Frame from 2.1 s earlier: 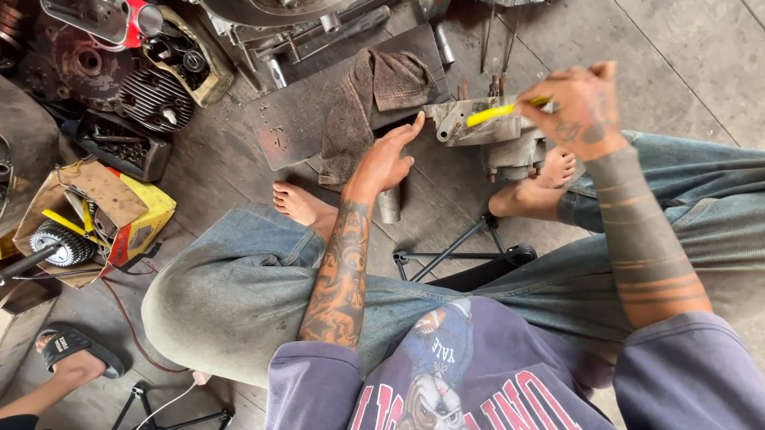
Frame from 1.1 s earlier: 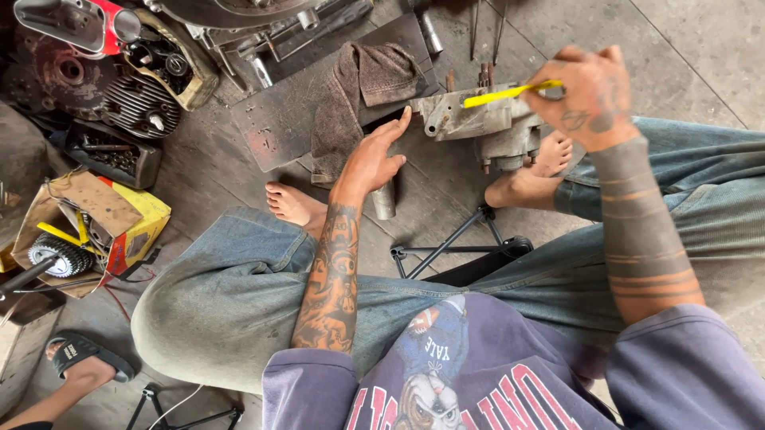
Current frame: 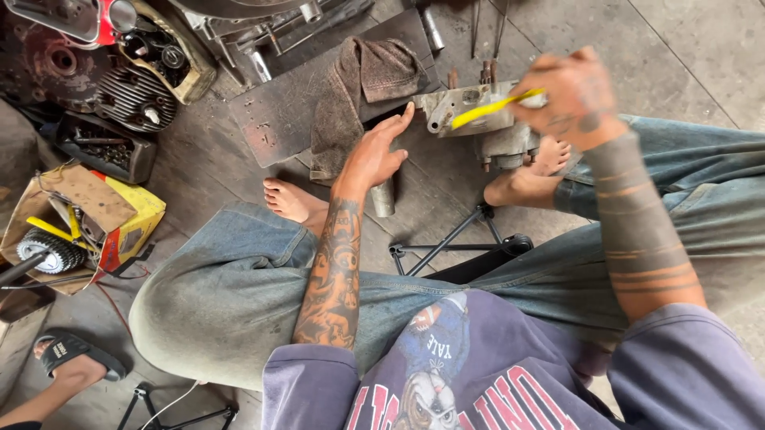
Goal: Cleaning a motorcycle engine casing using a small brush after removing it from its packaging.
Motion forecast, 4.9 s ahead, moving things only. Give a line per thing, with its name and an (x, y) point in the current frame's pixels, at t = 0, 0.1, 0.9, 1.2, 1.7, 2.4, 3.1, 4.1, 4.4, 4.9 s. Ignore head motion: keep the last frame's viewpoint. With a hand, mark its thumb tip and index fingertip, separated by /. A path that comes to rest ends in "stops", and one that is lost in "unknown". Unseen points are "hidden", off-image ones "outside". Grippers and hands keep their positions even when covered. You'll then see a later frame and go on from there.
small yellow brush: (502, 104) (516, 91) (501, 112) (475, 125) (475, 113) (473, 125) (443, 161) (436, 176) (437, 177) (416, 212)
right hand: (517, 104)/(516, 97) (523, 97)/(523, 88) (514, 111)/(516, 106) (492, 119)/(490, 114) (486, 98)/(486, 110) (480, 128)/(479, 126) (444, 168)/(443, 161) (436, 186)/(434, 182) (438, 186)/(435, 182) (420, 202)/(416, 197)

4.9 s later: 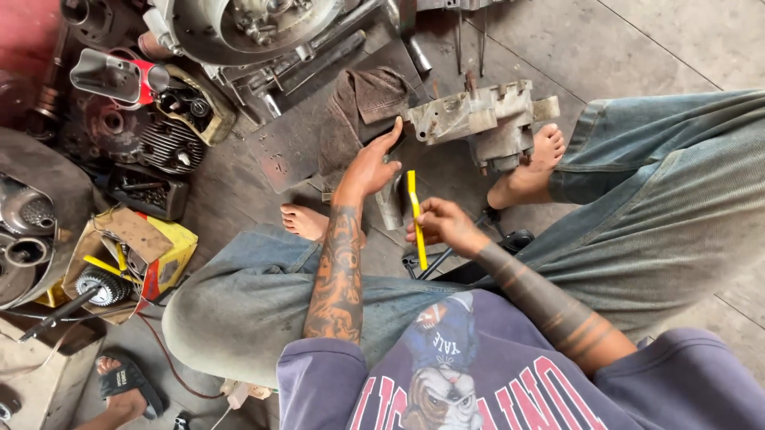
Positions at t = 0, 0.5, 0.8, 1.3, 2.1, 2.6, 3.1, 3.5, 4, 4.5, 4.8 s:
small yellow brush: (417, 220) (451, 155) (451, 151) (450, 145) (452, 141) (459, 143) (559, 71) (577, 64) (553, 62) (557, 50) (511, 84)
left hand: (398, 165)/(400, 119) (395, 166)/(397, 120) (396, 165)/(397, 119) (396, 164)/(397, 117) (402, 170)/(400, 129) (410, 169)/(402, 127) (403, 183)/(402, 138) (396, 198)/(406, 152) (416, 204)/(426, 149) (418, 210)/(429, 154) (414, 211)/(430, 157)
right hand: (419, 210)/(416, 206) (451, 165)/(446, 159) (454, 157)/(448, 155) (456, 153)/(450, 153) (456, 149)/(451, 147) (463, 145)/(462, 139) (567, 72)/(562, 75) (584, 61)/(582, 71) (561, 57)/(555, 59) (569, 48)/(566, 40) (519, 77)/(521, 74)

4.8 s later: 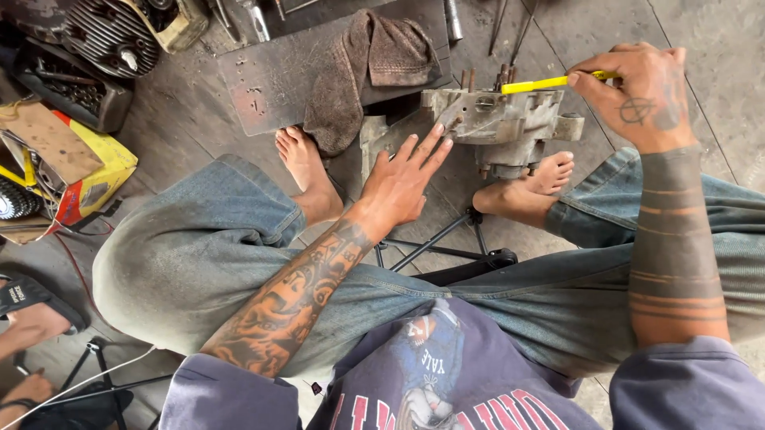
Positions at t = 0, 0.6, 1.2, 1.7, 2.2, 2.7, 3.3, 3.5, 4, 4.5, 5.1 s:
small yellow brush: (562, 81) (556, 83) (546, 82) (549, 85) (553, 83) (520, 92) (496, 104) (520, 88) (513, 86) (494, 102) (509, 87)
left hand: (413, 193)/(446, 139) (414, 196)/(450, 140) (416, 195)/(451, 142) (414, 198)/(451, 142) (416, 199)/(453, 142) (416, 197)/(452, 144) (415, 197)/(452, 142) (414, 199)/(451, 142) (414, 195)/(448, 141) (417, 201)/(453, 150) (414, 225)/(434, 177)
right hand: (574, 76)/(576, 73) (560, 76)/(567, 72) (554, 76)/(560, 70) (563, 70)/(569, 70) (559, 72)/(565, 71) (531, 79)/(538, 78) (497, 86)/(513, 89) (514, 79)/(528, 79) (497, 79)/(514, 78) (487, 90)/(500, 85) (501, 76)/(513, 75)

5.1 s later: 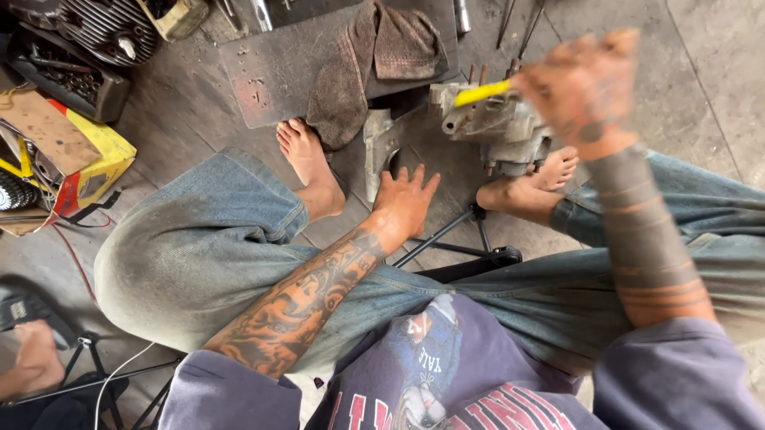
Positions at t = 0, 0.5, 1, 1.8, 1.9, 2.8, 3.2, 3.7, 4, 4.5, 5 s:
small yellow brush: (513, 85) (516, 83) (501, 99) (543, 72) (514, 85) (521, 59) (526, 62) (529, 51) (530, 62) (535, 59) (511, 73)
left hand: (412, 220)/(433, 173) (409, 214)/(431, 174) (409, 214)/(430, 175) (403, 209)/(425, 176) (405, 207)/(425, 177) (412, 191)/(425, 163) (413, 186)/(425, 155) (407, 188)/(417, 161) (409, 187)/(420, 156) (413, 180)/(418, 150) (409, 179)/(417, 152)
right hand: (505, 73)/(518, 73) (512, 68)/(527, 65) (505, 76)/(513, 82) (510, 76)/(529, 69) (495, 91)/(512, 85) (497, 81)/(511, 72) (498, 79)/(513, 68) (495, 82)/(509, 63) (500, 79)/(516, 75) (505, 84)/(520, 71) (489, 93)/(506, 82)

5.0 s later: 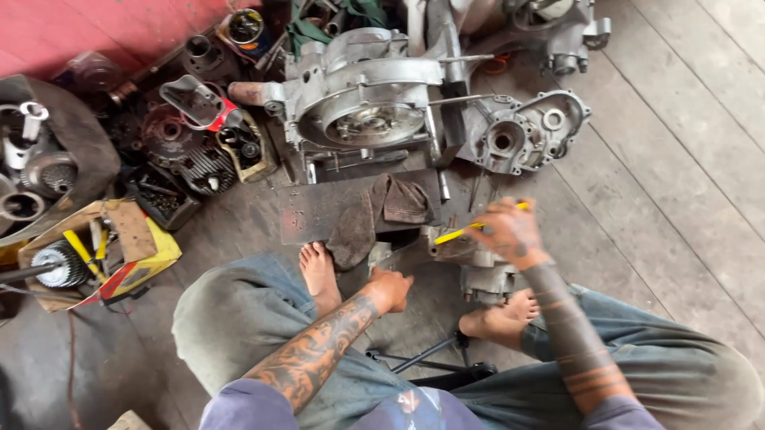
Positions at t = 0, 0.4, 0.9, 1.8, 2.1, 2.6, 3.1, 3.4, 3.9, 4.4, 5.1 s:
small yellow brush: (480, 223) (495, 214) (487, 212) (498, 220) (501, 222) (500, 227) (485, 236) (484, 235) (507, 226) (514, 219) (491, 233)
left hand: (400, 298)/(409, 278) (406, 296)/(414, 275) (405, 298)/(412, 275) (404, 300)/(413, 277) (407, 307)/(418, 284) (409, 310)/(414, 292) (402, 309)/(405, 299) stops
right hand: (466, 233)/(477, 228) (476, 224)/(487, 220) (468, 223)/(477, 219) (475, 229)/(486, 226) (480, 233)/(493, 229) (482, 235)/(491, 230) (472, 238)/(482, 232) (470, 238)/(480, 233) (486, 228)/(497, 225) (484, 224)/(498, 219) (477, 234)/(486, 228)

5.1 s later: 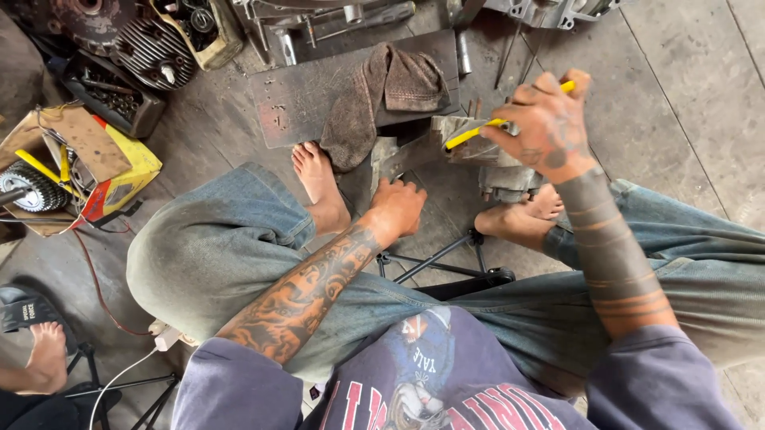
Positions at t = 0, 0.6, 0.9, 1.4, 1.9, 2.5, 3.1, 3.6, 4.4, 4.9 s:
small yellow brush: (508, 117) (503, 120) (506, 117) (508, 117) (554, 93) (581, 129) (466, 162) (466, 182) (482, 162) (464, 148)
left hand: (411, 214)/(415, 198) (410, 213)/(413, 199) (410, 213)/(412, 198) (408, 213)/(417, 188) (408, 213)/(415, 191) (414, 215)/(422, 193) (423, 233)/(435, 199) (424, 234)/(433, 203) (409, 154)/(407, 124) (455, 156)/(440, 110)
right hand: (490, 120)/(501, 111) (484, 123)/(495, 113) (485, 125)/(497, 113) (486, 125)/(497, 113) (517, 99)/(532, 92) (591, 132)/(594, 124) (480, 206)/(471, 164) (485, 211)/(470, 166) (484, 204)/(489, 159) (454, 190)/(467, 149)

